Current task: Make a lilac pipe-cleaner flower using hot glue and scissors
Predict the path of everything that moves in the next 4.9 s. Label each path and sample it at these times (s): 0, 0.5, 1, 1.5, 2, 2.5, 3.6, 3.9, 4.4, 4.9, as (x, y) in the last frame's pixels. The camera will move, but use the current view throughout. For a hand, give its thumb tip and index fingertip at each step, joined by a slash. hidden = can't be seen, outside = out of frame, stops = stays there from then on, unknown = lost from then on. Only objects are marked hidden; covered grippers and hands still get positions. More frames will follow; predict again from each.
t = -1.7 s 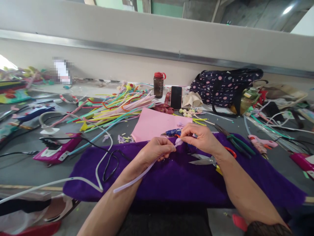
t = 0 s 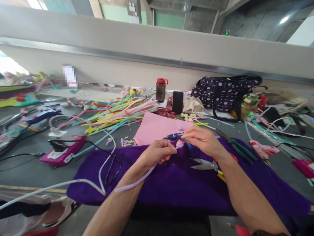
lilac pipe-cleaner flower with stem: (154, 167) (154, 164) (155, 164) (168, 157) (174, 164) (173, 165) (170, 163) stops
left hand: (177, 150)/(174, 154) (176, 151)/(173, 154) (175, 146)/(174, 150) (172, 138)/(174, 138) (171, 139)/(174, 138) (170, 140)/(173, 141) (174, 145)/(174, 145) stops
right hand: (187, 140)/(181, 141) (182, 154)/(174, 142) (182, 150)/(178, 134) (172, 143)/(170, 141) (171, 143)/(173, 147) (170, 145)/(171, 149) (176, 147)/(178, 136) (176, 146)/(177, 137) stops

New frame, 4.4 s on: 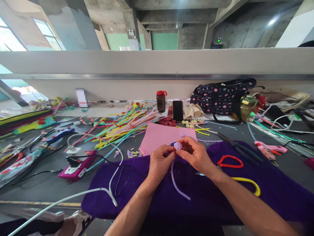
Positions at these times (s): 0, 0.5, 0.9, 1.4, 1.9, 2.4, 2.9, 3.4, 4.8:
lilac pipe-cleaner flower with stem: (172, 170) (172, 170) (174, 168) (173, 169) (173, 170) (176, 170) (163, 173) (163, 173) (172, 164)
left hand: (176, 153)/(178, 151) (176, 152)/(177, 150) (171, 147)/(172, 148) (174, 149)/(175, 148) (174, 148)/(172, 151) (175, 149)/(175, 153) (173, 148)/(175, 152) (174, 151)/(175, 154) (164, 143)/(166, 140)
right hand: (178, 152)/(177, 145) (178, 154)/(176, 144) (176, 153)/(176, 155) (172, 155)/(175, 159) (182, 151)/(181, 153) (210, 153)/(209, 155) (178, 136)/(175, 135) (178, 146)/(172, 145) (163, 145)/(164, 151)

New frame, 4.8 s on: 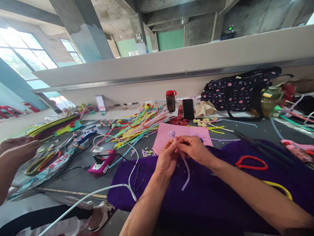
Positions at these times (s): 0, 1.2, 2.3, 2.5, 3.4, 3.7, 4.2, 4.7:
lilac pipe-cleaner flower with stem: (186, 163) (179, 156) (181, 164) (179, 163) (183, 157) (184, 162) (186, 163) (186, 163)
blue hot glue gun: (200, 140) (200, 140) (197, 144) (197, 144) (204, 138) (208, 140) (204, 141) (203, 142)
left hand: (177, 143)/(179, 140) (176, 139)/(176, 142) (175, 141)/(176, 145) (174, 141)/(175, 144) (173, 141)/(172, 141) (176, 141)/(177, 144) (180, 143)/(181, 146) (181, 143)/(182, 146)
right hand: (175, 145)/(177, 150) (207, 147)/(207, 151) (203, 151)/(207, 150) (200, 151)/(204, 150) (207, 151)/(203, 144) (207, 157)/(204, 149) (204, 157)/(201, 150) (204, 156)/(200, 151)

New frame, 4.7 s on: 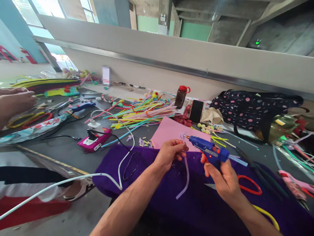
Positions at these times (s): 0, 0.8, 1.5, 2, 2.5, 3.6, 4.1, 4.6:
lilac pipe-cleaner flower with stem: (186, 167) (186, 167) (186, 167) (185, 167) (185, 166) (173, 171) (163, 167) (161, 164)
blue hot glue gun: (210, 150) (209, 150) (209, 150) (208, 151) hidden (190, 160) hidden hidden
left hand: (187, 144)/(185, 148) (186, 144)/(185, 147) (187, 145)/(185, 148) (186, 144)/(185, 147) (185, 144)/(184, 147) (175, 144)/(177, 146) (163, 145)/(168, 145) (161, 146)/(168, 146)

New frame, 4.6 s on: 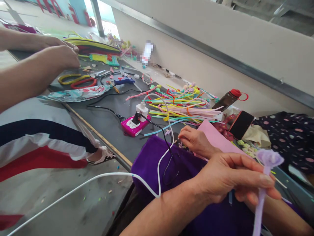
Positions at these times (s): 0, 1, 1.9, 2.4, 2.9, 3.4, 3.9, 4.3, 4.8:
lilac pipe-cleaner flower with stem: (260, 203) (250, 201) (251, 201) (244, 199) (252, 203) (252, 203) (255, 211) stops
small lilac pipe-cleaner piece: hidden hidden (261, 169) (249, 168) (257, 170) (256, 173) (258, 175) (258, 175) (261, 176)
left hand: (269, 179)/(266, 177) (262, 170)/(253, 171) (259, 170)/(252, 173) (259, 171)/(251, 172) (257, 167)/(249, 171) (261, 171)/(253, 179) (262, 175)/(254, 180) stops
right hand: (182, 139)/(179, 140) (234, 156)/(232, 151) (265, 174)/(260, 169) (256, 175)/(250, 172) (259, 178)/(252, 166) (262, 177)/(257, 176) (266, 178)/(260, 179) (267, 178)/(257, 178) (268, 182)/(258, 178)

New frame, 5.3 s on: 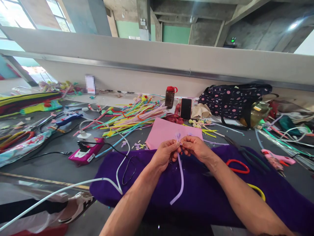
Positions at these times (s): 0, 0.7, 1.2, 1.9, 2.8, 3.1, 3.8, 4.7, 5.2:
right hand: (182, 144)/(182, 147) (184, 145)/(179, 144) (182, 146)/(181, 147) (185, 139)/(185, 138) (183, 141)/(184, 145) (181, 141)/(183, 146) (181, 147)/(182, 147) (182, 144)/(183, 147) (185, 140)/(184, 138)

